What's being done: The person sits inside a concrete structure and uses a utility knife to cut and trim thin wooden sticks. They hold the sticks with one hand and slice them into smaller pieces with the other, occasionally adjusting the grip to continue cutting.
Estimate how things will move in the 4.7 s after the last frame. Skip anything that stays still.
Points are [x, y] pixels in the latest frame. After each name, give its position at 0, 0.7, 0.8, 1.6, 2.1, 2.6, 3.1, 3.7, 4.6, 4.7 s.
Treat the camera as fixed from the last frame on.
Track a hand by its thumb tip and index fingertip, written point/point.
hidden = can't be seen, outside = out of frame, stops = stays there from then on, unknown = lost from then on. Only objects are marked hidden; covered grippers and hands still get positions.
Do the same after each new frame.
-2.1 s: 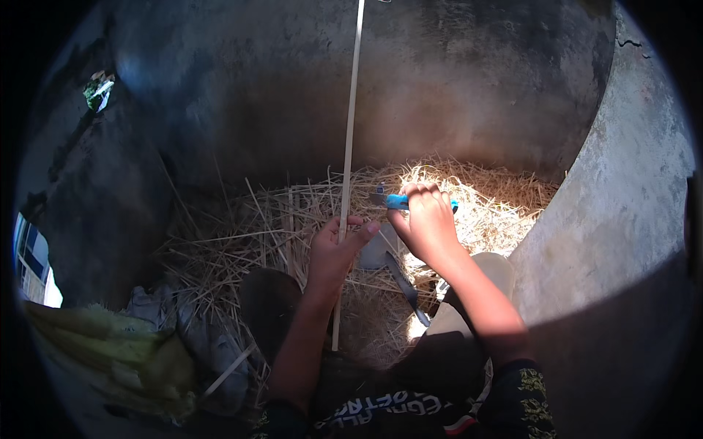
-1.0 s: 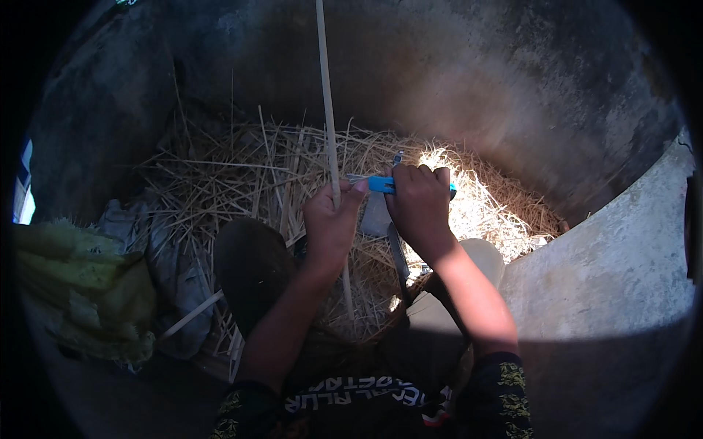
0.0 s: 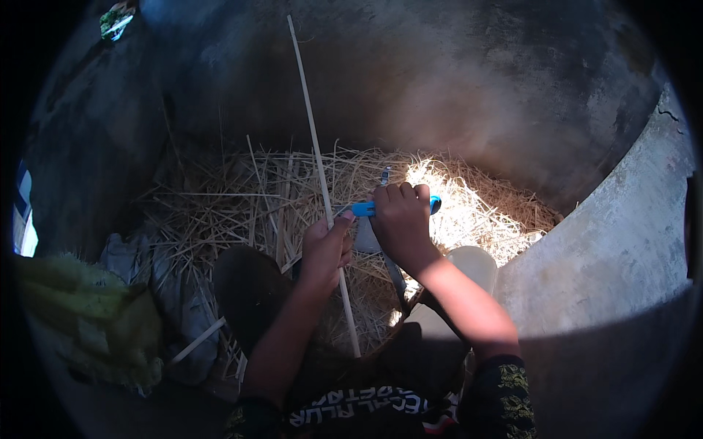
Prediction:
long thin wooden stick: [322, 179] [318, 189] [318, 189] [298, 173] [313, 166] [313, 169] [287, 175] [331, 189] [308, 202] [297, 202]
blue utility knife: [376, 209] [370, 206] [370, 206] [394, 184] [375, 210] [371, 212] [376, 210] [385, 217] stops
left hand: [350, 214]/[346, 223] [345, 212]/[343, 220] [345, 211]/[343, 219] [333, 206]/[327, 201] [357, 207]/[348, 206] [347, 204]/[347, 205] [321, 195]/[322, 197] [363, 217]/[360, 212] [341, 199]/[339, 201] [328, 195]/[326, 197]
right hand: [373, 203]/[383, 202] [365, 217]/[369, 201] [365, 217]/[369, 202] [387, 196]/[397, 182] [371, 219]/[374, 200] [370, 222]/[373, 205] [376, 218]/[377, 199] [379, 227]/[382, 205] stops

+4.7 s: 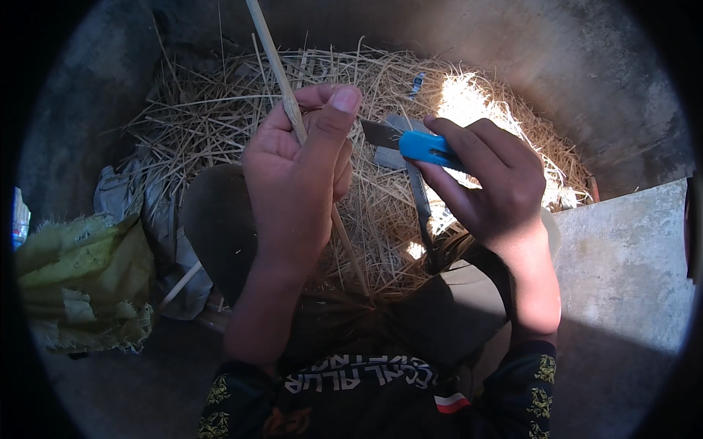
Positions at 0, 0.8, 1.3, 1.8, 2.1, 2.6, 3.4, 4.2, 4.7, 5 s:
long thin wooden stick: [292, 108] [304, 97] [333, 107] [331, 109] [329, 119] [330, 126] [372, 94] [447, 84] [514, 119] [491, 100]
blue utility knife: [434, 149] [439, 156] [438, 159] [438, 161] [441, 160] [440, 161] [472, 114] [465, 118] [562, 76] [515, 91]
left hand: [350, 95]/[345, 100] [324, 101]/[353, 106] [348, 115]/[371, 132] [345, 111]/[367, 134] [370, 115]/[372, 137] [380, 122]/[372, 139] [365, 131]/[382, 143] [414, 168]/[411, 187] [434, 210]/[426, 224] [427, 193]/[420, 205]
right hand: [427, 164]/[437, 127] [427, 170]/[438, 129] [428, 176]/[432, 123] [433, 177]/[434, 125] [436, 173]/[439, 123] [439, 170]/[441, 122] [459, 124]/[470, 142] [447, 116]/[482, 124] [559, 79]/[552, 100] [510, 94]/[519, 110]

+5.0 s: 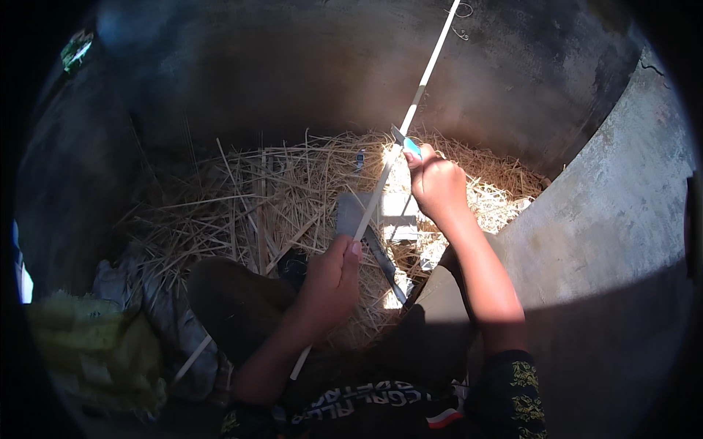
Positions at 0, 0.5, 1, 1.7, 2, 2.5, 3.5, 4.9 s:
long thin wooden stick: [388, 167] [402, 182] [372, 179] [360, 183] [391, 191] [354, 174] [344, 168] [377, 209]
blue utility knife: [413, 149] [433, 131] [400, 154] [378, 165] [425, 136] [360, 201] [362, 204] [406, 176]
left hand: [358, 247]/[359, 258] [372, 261]/[365, 272] [353, 244]/[346, 248] [345, 246]/[334, 250] [360, 265]/[349, 267] [338, 237]/[329, 242] [333, 244]/[337, 257] [364, 260]/[364, 287]
right hand: [407, 154]/[423, 161] [426, 135]/[435, 150] [398, 157]/[412, 167] [377, 166]/[395, 168] [423, 139]/[428, 157] [354, 207]/[376, 201] [351, 213]/[376, 203] [407, 167]/[418, 169]

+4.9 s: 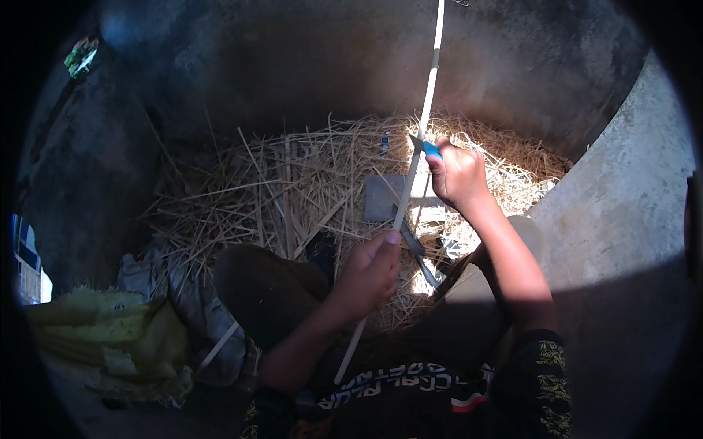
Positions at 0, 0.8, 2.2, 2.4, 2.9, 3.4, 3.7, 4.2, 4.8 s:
long thin wooden stick: [409, 184] [440, 178] [440, 181] [460, 192] [490, 200] [431, 201] [444, 211] stops
blue utility knife: [434, 153] [478, 101] [469, 134] [501, 118] [526, 124] [480, 130] [481, 123] [526, 125] [531, 127]
left hand: [398, 235]/[398, 263] [404, 256]/[399, 277] [414, 244]/[411, 272] [431, 279]/[423, 298] [438, 280]/[432, 290] [410, 245]/[411, 263] [423, 268]/[413, 285] [420, 258]/[410, 274] [419, 255]/[405, 282]
right hand: [435, 143]/[445, 146] [486, 107]/[484, 122] [461, 131]/[467, 144] [492, 122]/[494, 131] [512, 119]/[508, 137] [476, 136]/[480, 140] [475, 128]/[478, 133] [511, 115]/[505, 124] [519, 110]/[512, 106]

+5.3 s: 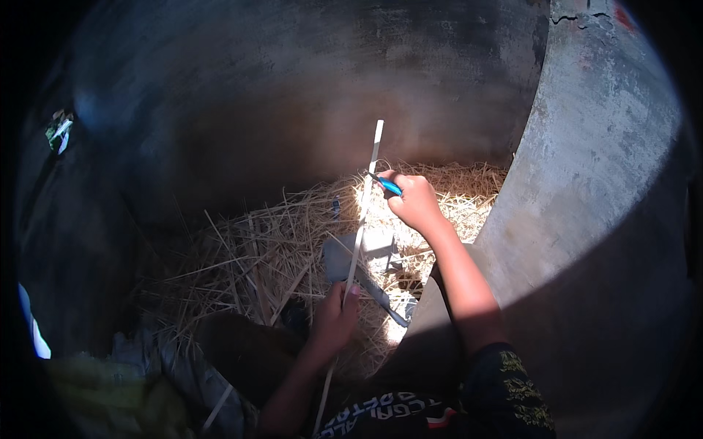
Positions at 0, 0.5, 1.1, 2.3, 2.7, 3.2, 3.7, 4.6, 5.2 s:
long thin wooden stick: [354, 263] [365, 264] [365, 262] [355, 247] [357, 249] [367, 252] [340, 228] [348, 206] [355, 206]
blue utility knife: [393, 189] [411, 177] [406, 179] [389, 180] [400, 166] [446, 161] [382, 173] [373, 189] [379, 192]
left hand: [355, 290]/[355, 299] [358, 288]/[363, 293] [360, 291]/[361, 299] [353, 287]/[348, 290] [358, 288]/[351, 291] [352, 290]/[344, 287] [339, 237]/[343, 246] [349, 224]/[343, 223] [355, 235]/[349, 227]
right hand: [397, 189]/[388, 178] [404, 180]/[397, 170] [408, 188]/[406, 179] [394, 173]/[395, 174] [413, 171]/[413, 175] [427, 142]/[422, 156] [363, 156]/[362, 186] [380, 194]/[384, 194] [386, 191]/[391, 193]

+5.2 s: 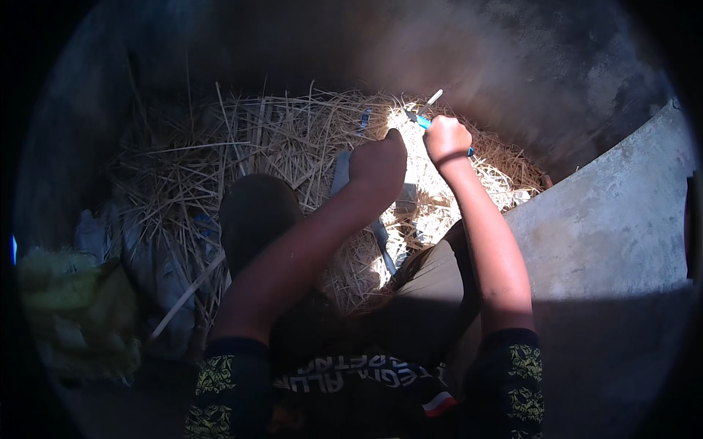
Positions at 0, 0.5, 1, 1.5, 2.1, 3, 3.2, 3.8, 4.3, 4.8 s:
long thin wooden stick: [403, 128] [407, 144] [408, 137] [406, 135] [402, 137] [405, 132] [407, 132] [421, 145] [402, 128] [401, 124]
blue utility knife: [427, 125] [455, 121] [502, 140] [442, 119] [429, 125] [442, 113] [448, 110] [514, 131] [436, 115] [431, 108]
left hand: [391, 160]/[387, 149] [400, 160]/[392, 156] [405, 150]/[393, 152] [404, 143]/[391, 147] [398, 149]/[387, 149] [398, 150]/[386, 148] [396, 155]/[388, 151] [414, 159]/[402, 158] [400, 127]/[387, 150] [401, 126]/[389, 145]
right hand: [436, 127]/[438, 131] [459, 124]/[460, 126] [490, 139]/[493, 148] [437, 125]/[444, 129] [427, 130]/[436, 133] [446, 115]/[447, 118] [453, 113]/[454, 116] [502, 126]/[500, 136] [430, 118]/[437, 120] [440, 108]/[439, 107]

